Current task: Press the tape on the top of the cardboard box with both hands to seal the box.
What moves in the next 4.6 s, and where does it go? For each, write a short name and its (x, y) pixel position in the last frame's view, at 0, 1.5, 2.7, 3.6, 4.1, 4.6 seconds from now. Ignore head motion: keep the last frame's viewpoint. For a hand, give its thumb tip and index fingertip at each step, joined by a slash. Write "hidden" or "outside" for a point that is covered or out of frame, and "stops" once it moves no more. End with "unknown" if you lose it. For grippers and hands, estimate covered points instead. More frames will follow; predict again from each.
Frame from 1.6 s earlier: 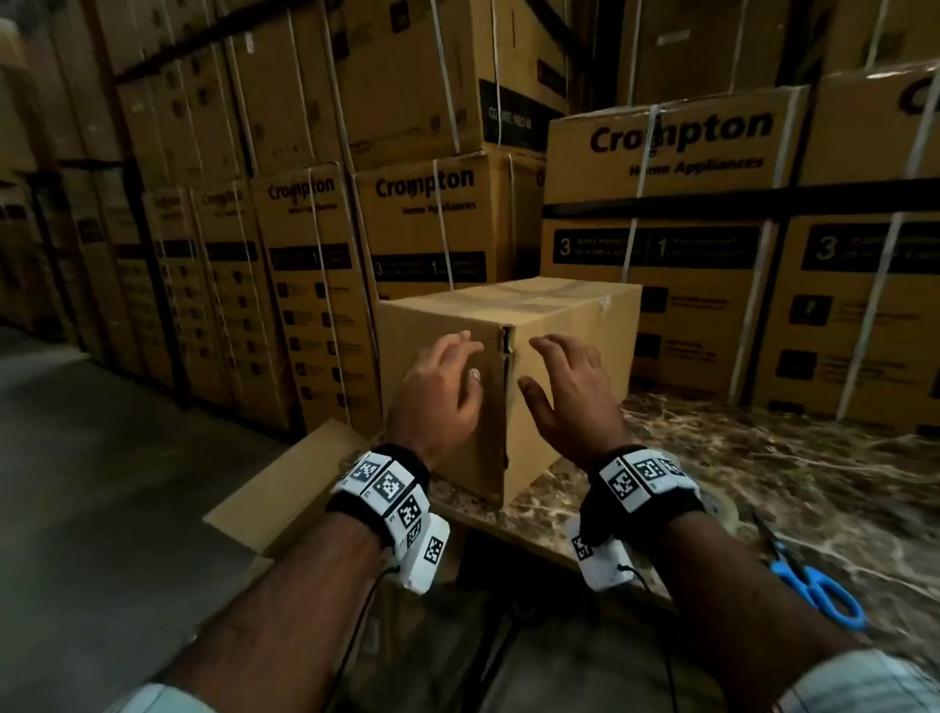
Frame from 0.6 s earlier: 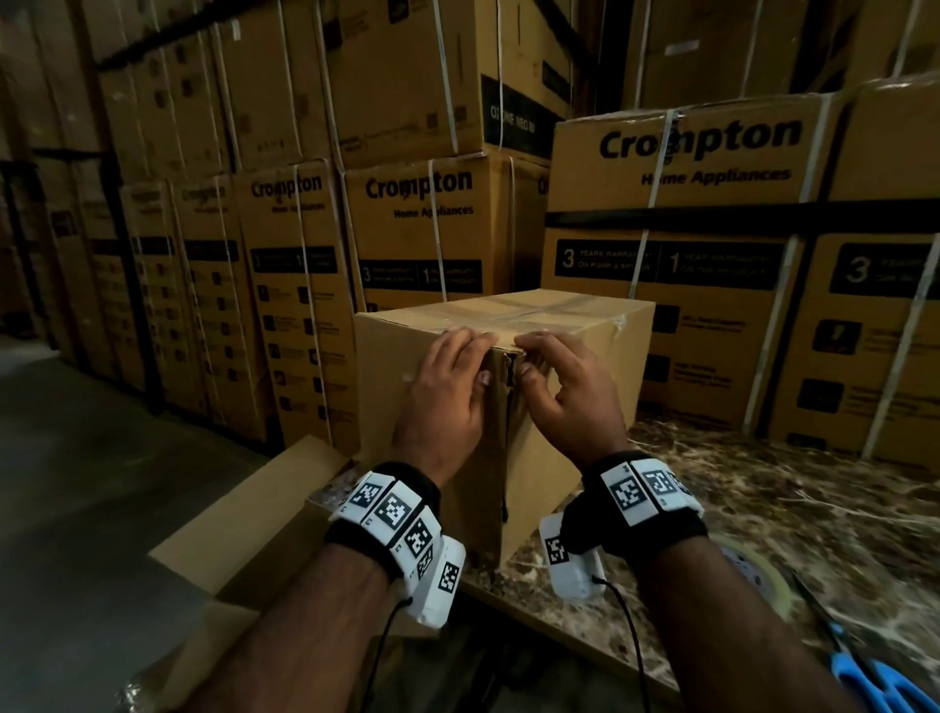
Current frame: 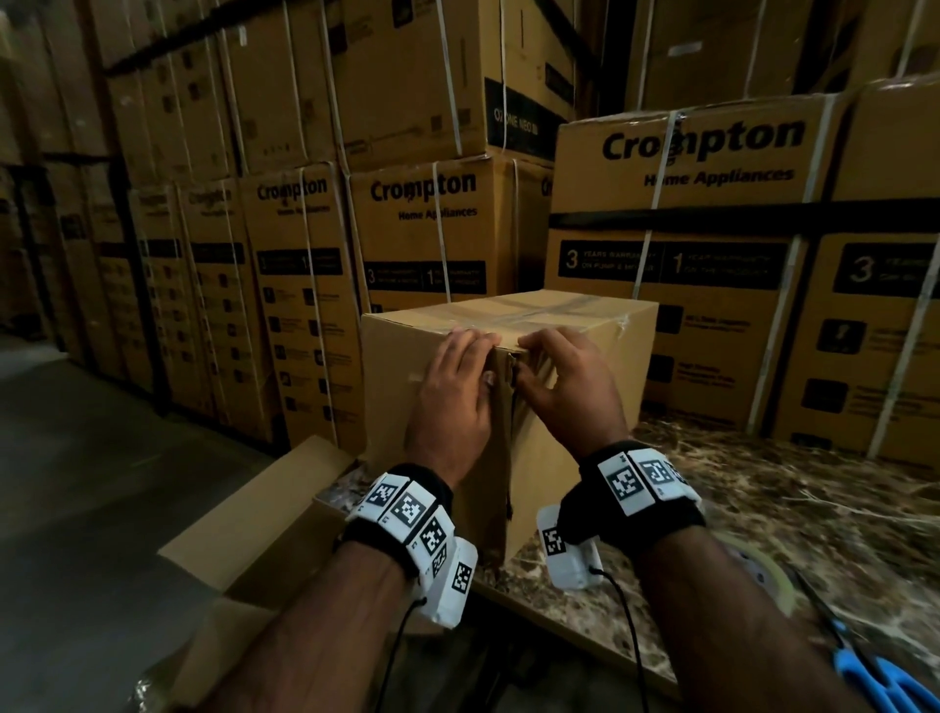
right hand: (518, 369)/(521, 343) (521, 390)/(520, 341) (514, 403)/(522, 342) (500, 408)/(510, 347) (492, 415)/(513, 347) (496, 432)/(522, 346)

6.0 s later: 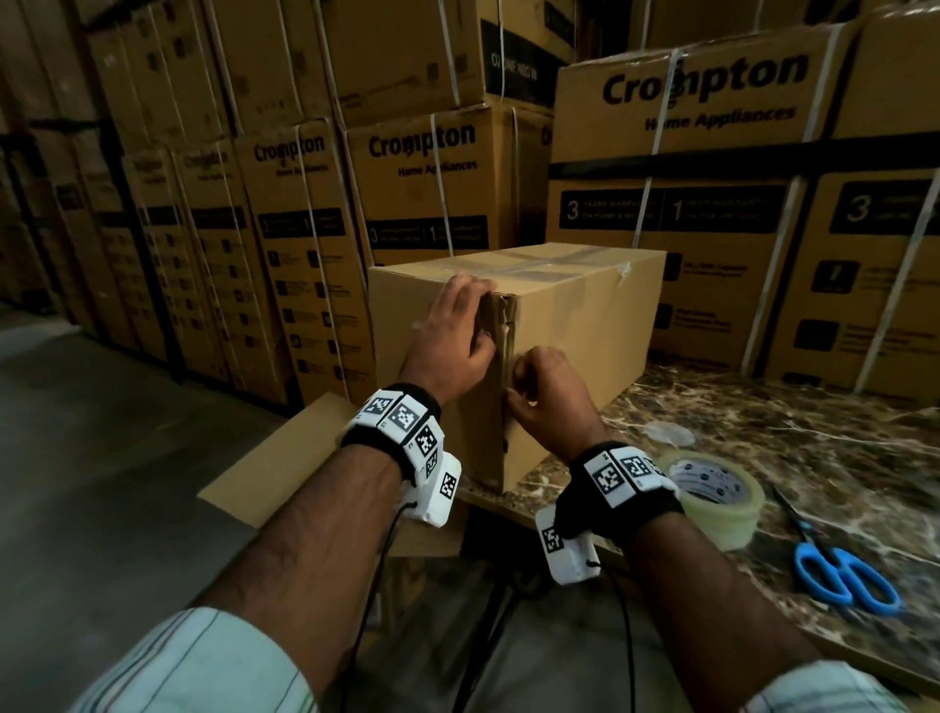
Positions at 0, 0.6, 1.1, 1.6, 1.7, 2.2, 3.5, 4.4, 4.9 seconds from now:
right hand: (511, 393)/(522, 381) (516, 401)/(518, 384) (509, 415)/(519, 377) (507, 438)/(519, 394) (509, 433)/(521, 390) (506, 435)/(518, 388) (507, 429)/(520, 354) (521, 305)/(518, 287) (518, 299)/(513, 293)

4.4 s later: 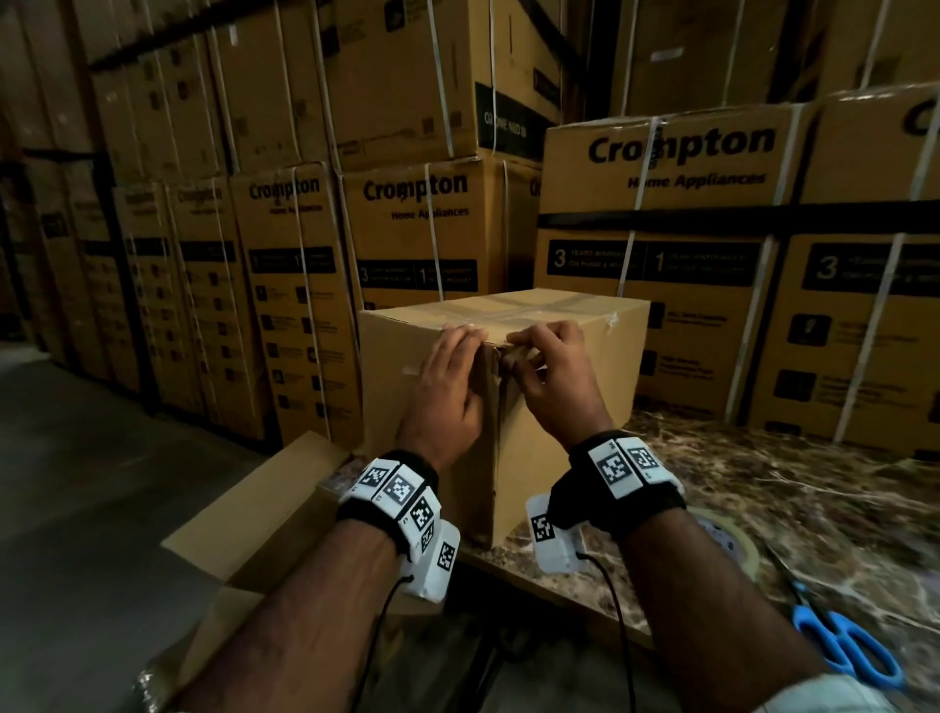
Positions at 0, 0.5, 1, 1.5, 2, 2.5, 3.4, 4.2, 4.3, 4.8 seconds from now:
left hand: (469, 386)/(477, 324) (473, 373)/(479, 327) (475, 367)/(481, 325) (483, 356)/(484, 331) (492, 354)/(484, 334) (484, 345)/(487, 334) (447, 377)/(481, 325) stops
right hand: (513, 357)/(511, 338) (511, 350)/(506, 344) (510, 344)/(508, 350) (525, 333)/(507, 348) (527, 338)/(508, 349) (527, 352)/(507, 342) (504, 373)/(506, 341) (485, 393)/(507, 394) (487, 390)/(509, 395) (506, 381)/(514, 398)

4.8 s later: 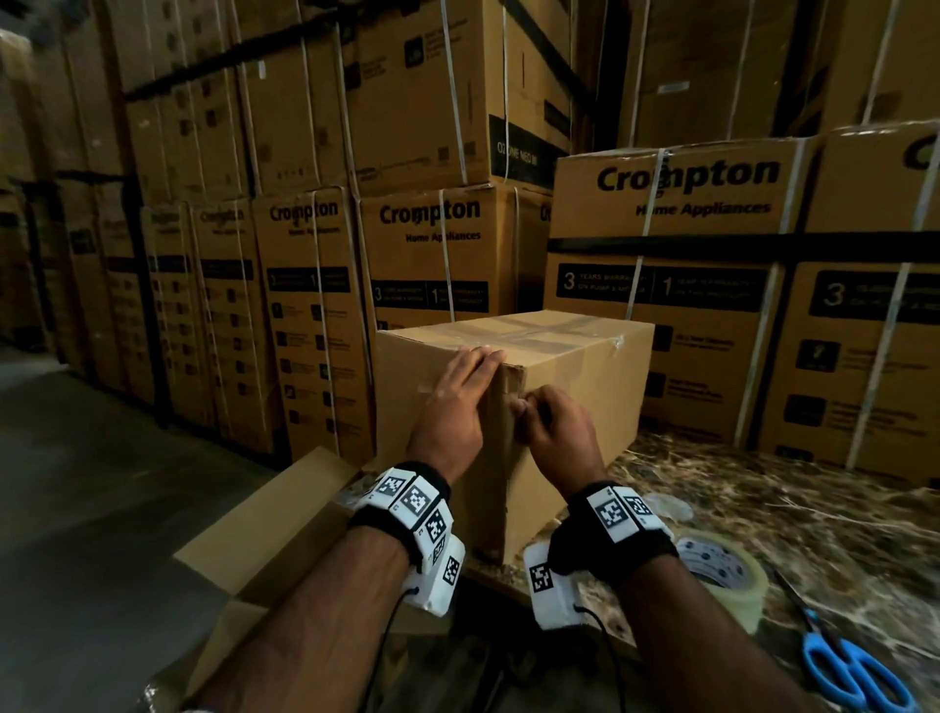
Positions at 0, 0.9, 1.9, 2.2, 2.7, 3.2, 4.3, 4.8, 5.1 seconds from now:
right hand: (517, 401)/(525, 417) (502, 444)/(521, 430) (503, 468)/(517, 452) (517, 467)/(514, 456) (513, 475)/(517, 466) (502, 500)/(515, 483) (508, 461)/(523, 441) (507, 450)/(529, 356) (506, 419)/(524, 361)

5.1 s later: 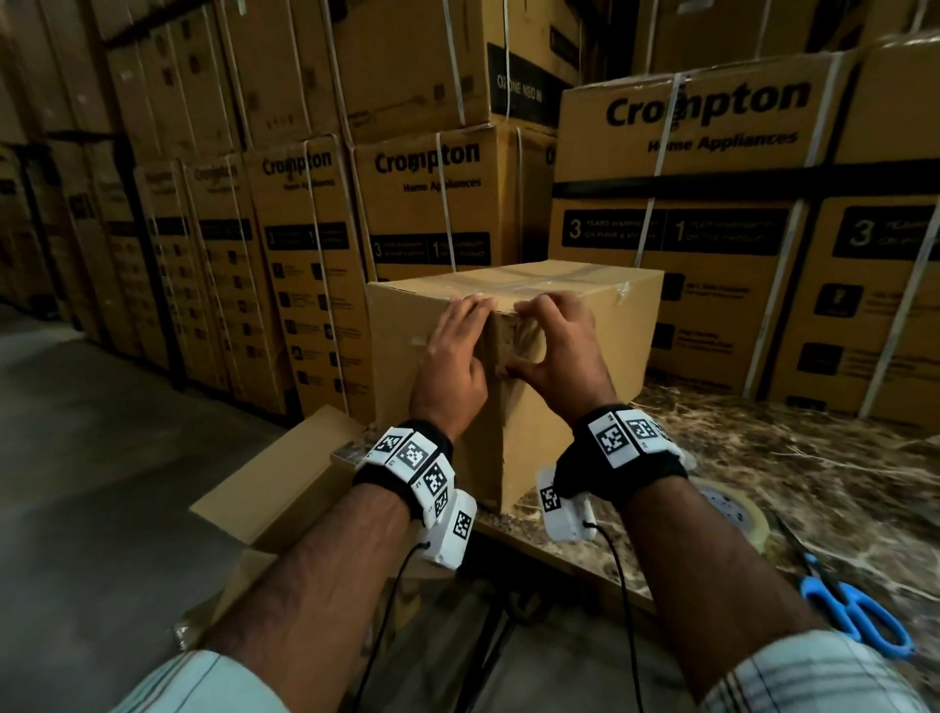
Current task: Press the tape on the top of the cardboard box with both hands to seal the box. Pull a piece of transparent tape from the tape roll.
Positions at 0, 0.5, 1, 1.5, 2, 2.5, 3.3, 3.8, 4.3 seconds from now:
roll of transparent tape: (720, 520) (720, 520) (720, 520) (720, 520) (720, 520) (706, 537) (649, 492) (653, 503) (671, 515)
left hand: (463, 356)/(488, 294) (460, 352)/(486, 290) (472, 352)/(488, 294) (484, 348)/(489, 296) (610, 413)/(614, 409) (651, 522)/(648, 483) (621, 465)/(613, 437) (617, 464)/(622, 463) (632, 461)/(640, 439)
right hand: (501, 370)/(519, 309) (501, 331)/(518, 315) (518, 304)/(521, 317) (514, 307)/(515, 314) (686, 403)/(665, 402) (732, 562)/(705, 522) (647, 508)/(657, 484) (637, 504)/(651, 490) (640, 463)/(637, 468)

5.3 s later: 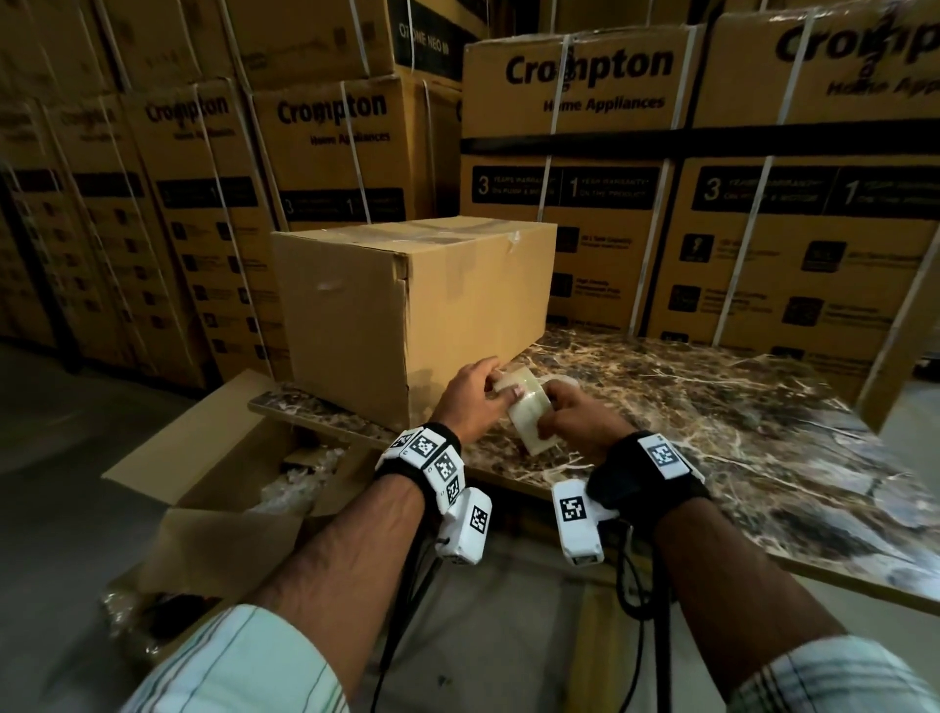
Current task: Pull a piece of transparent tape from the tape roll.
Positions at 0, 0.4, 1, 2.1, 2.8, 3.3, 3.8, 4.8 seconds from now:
roll of transparent tape: (529, 412) (531, 415) (519, 394) (516, 403) (514, 409) (505, 402) (518, 414) (519, 410)
left hand: (516, 385)/(500, 359) (503, 373)/(504, 378) (495, 340)/(494, 348) (487, 347)/(492, 355) (500, 358)/(509, 347) (482, 357)/(508, 328) (520, 377)/(513, 375) (510, 368)/(505, 372)
right hand: (543, 435)/(526, 400) (523, 409)/(518, 400) (517, 401)/(515, 385) (495, 414)/(508, 387) (531, 396)/(537, 381) (512, 407)/(525, 376) (525, 409)/(523, 377) (513, 412)/(521, 390)

